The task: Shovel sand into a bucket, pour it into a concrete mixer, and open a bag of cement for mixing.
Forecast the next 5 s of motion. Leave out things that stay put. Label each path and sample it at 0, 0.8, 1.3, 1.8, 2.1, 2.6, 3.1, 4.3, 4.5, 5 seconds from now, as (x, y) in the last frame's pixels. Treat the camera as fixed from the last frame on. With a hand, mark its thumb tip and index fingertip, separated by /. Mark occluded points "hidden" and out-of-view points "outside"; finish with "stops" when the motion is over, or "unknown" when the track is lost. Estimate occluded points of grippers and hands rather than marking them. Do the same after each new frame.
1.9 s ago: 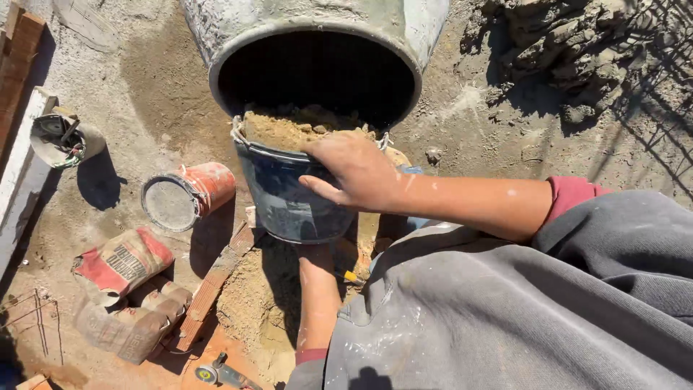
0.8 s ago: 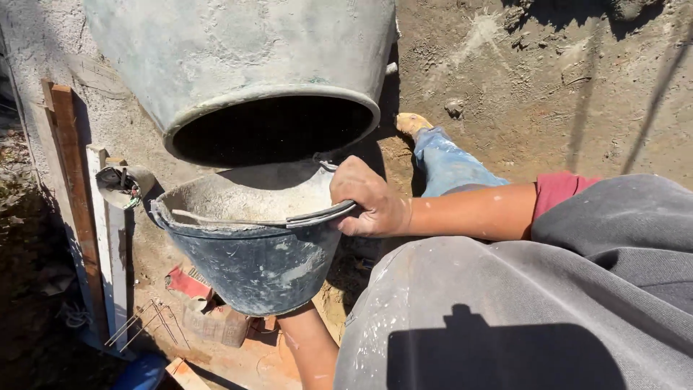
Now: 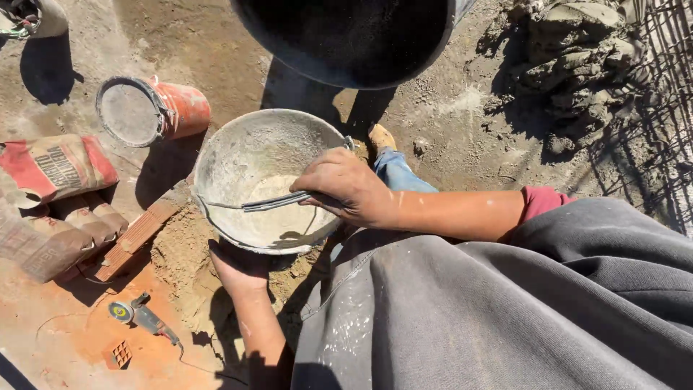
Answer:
dark plastic bucket with wire handle: (273, 182) (306, 340) (328, 324) (317, 312) stops
yellow-handled shovel: (286, 247) (286, 247) (286, 247) (286, 227) (268, 277) (322, 252) (317, 289) (371, 208) (330, 228) (332, 243)
left hand: (214, 239)/(230, 214) (295, 373)/(288, 363) (332, 345)/(330, 349) (329, 330)/(329, 333) (308, 279)/(320, 269) (301, 240)/(305, 242) (287, 297)/(294, 295) (356, 197)/(360, 200) (314, 219)/(318, 222) (315, 241)/(319, 244)
right hand: (310, 208)/(295, 191) (306, 367)/(299, 356) (339, 201)/(349, 185) (356, 158)/(361, 163) (336, 239)/(348, 250) (392, 231)/(403, 245) (451, 219)/(463, 211) (489, 170)/(504, 181) (367, 211)/(384, 223) (382, 216)/(402, 224)

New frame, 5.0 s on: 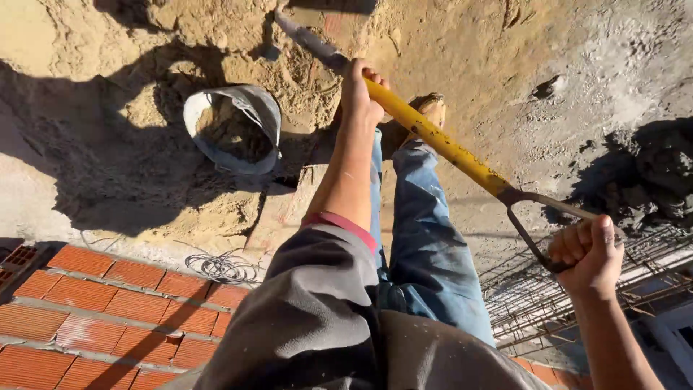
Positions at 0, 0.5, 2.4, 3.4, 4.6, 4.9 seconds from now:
dark plastic bucket with wire handle: (233, 130) (233, 130) (233, 130) (233, 130) (235, 156) (300, 146)
yellow-handled shovel: (412, 119) (365, 197) (382, 180) (319, 24) (451, 75) (451, 75)
left hand: (355, 66)/(355, 77) (293, 154)/(304, 163) (343, 152)/(354, 159) (313, 133)/(298, 128) (221, 283)/(207, 280) (87, 385)/(42, 340)
right hand: (608, 219)/(589, 247) (573, 362)/(609, 335) (667, 311)/(686, 313) (493, 115)/(492, 137) (199, 348)/(185, 292) outside

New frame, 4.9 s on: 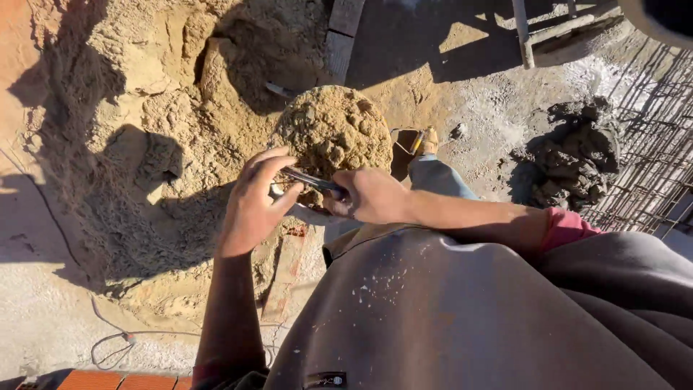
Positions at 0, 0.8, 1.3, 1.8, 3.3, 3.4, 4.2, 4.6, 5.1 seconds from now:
dark plastic bucket with wire handle: (330, 152) outside outside outside (274, 196) (257, 199) (237, 203) stops
yellow-handled shovel: (392, 134) (392, 134) (392, 134) (392, 134) (392, 134) (392, 134) (344, 115) (334, 127) (365, 181)
left hand: (293, 187)/(284, 168) outside outside outside (293, 200)/(299, 212) (278, 199)/(282, 212) (286, 209)/(274, 206) (295, 108)/(307, 104) (347, 169)/(348, 173)
right hand: (333, 212)/(350, 201) outside outside outside (410, 196)/(413, 190) (421, 184)/(428, 180) (429, 133)/(426, 145) (415, 149)/(419, 158) (487, 199)/(491, 211)

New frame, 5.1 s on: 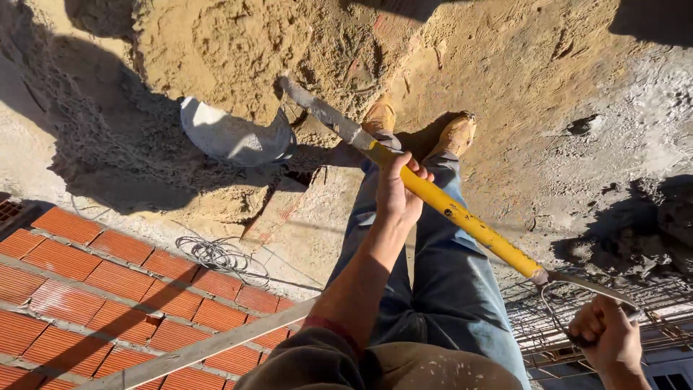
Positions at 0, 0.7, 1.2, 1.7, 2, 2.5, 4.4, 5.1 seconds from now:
dark plastic bucket with wire handle: (238, 128) (238, 128) (238, 128) (238, 128) (238, 128) (238, 128) (238, 128) (246, 106)
yellow-handled shovel: (428, 193) (382, 225) (459, 216) (636, 163) (492, 20) (487, 88) (452, 63) (439, 30)
left hand: (406, 154)/(405, 161) (361, 204)/(358, 205) (411, 152)/(412, 171) (588, 70)/(580, 87) outside outside/(450, 20) (431, 70)/(438, 77) (308, 140)/(290, 136)
right hand: (604, 293)/(600, 314) (541, 291)/(539, 302) outside outside outside outside/(692, 249) outside/(663, 213) (677, 121)/(646, 152)

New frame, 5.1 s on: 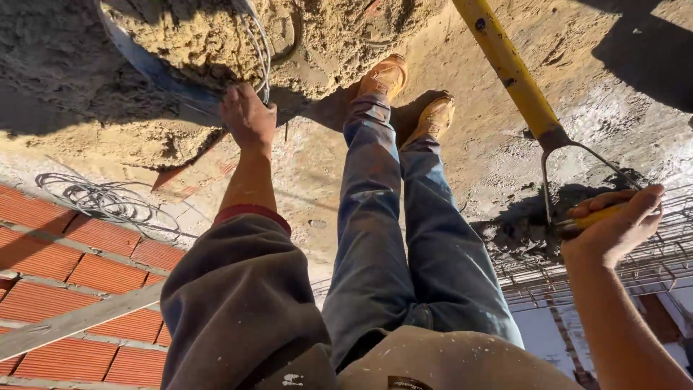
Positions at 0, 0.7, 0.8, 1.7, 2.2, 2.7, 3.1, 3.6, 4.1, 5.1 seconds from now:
dark plastic bucket with wire handle: (186, 46) (305, 220) (459, 311) outside outside hidden outside outside (510, 352) (212, 267)
yellow-handled shovel: (493, 43) (449, 32) stops
left hand: (268, 111)/(245, 102) (330, 338)/(283, 324) outside outside unknown
right hand: (657, 195)/(619, 211) outside outside unknown

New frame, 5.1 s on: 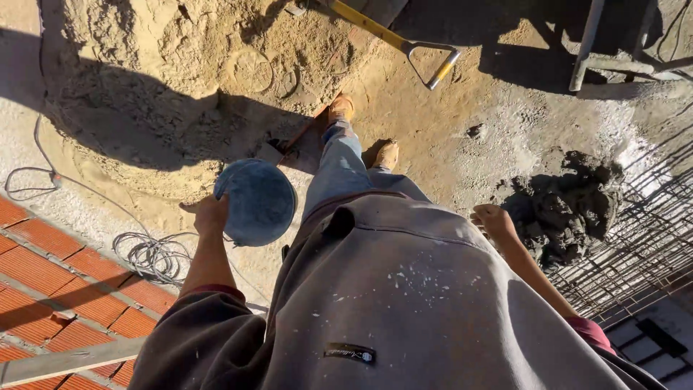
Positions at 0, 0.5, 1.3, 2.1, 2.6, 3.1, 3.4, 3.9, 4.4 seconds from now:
dark plastic bucket with wire handle: (256, 203) (253, 113) (249, 87) stops
yellow-handled shovel: (363, 22) (363, 22) (345, 55) (364, 89) (366, 119) (384, 70) (344, 62) (362, 70) (346, 84)
left hand: (227, 192)/(220, 201) (255, 120)/(250, 129) (335, 36)/(339, 50) (331, 49)/(335, 60) (341, 98)/(342, 110) (373, 85)/(372, 92) (334, 61)/(331, 66) (350, 63)/(347, 69) (322, 69)/(326, 79)
right hand: (477, 207)/(474, 209) (473, 85)/(466, 97) (423, 108)/(415, 121) (530, 193)/(523, 203) (482, 210)/(476, 216) (472, 107)/(464, 127) (421, 96)/(414, 112) (457, 121)/(451, 142) (433, 169)/(448, 159)

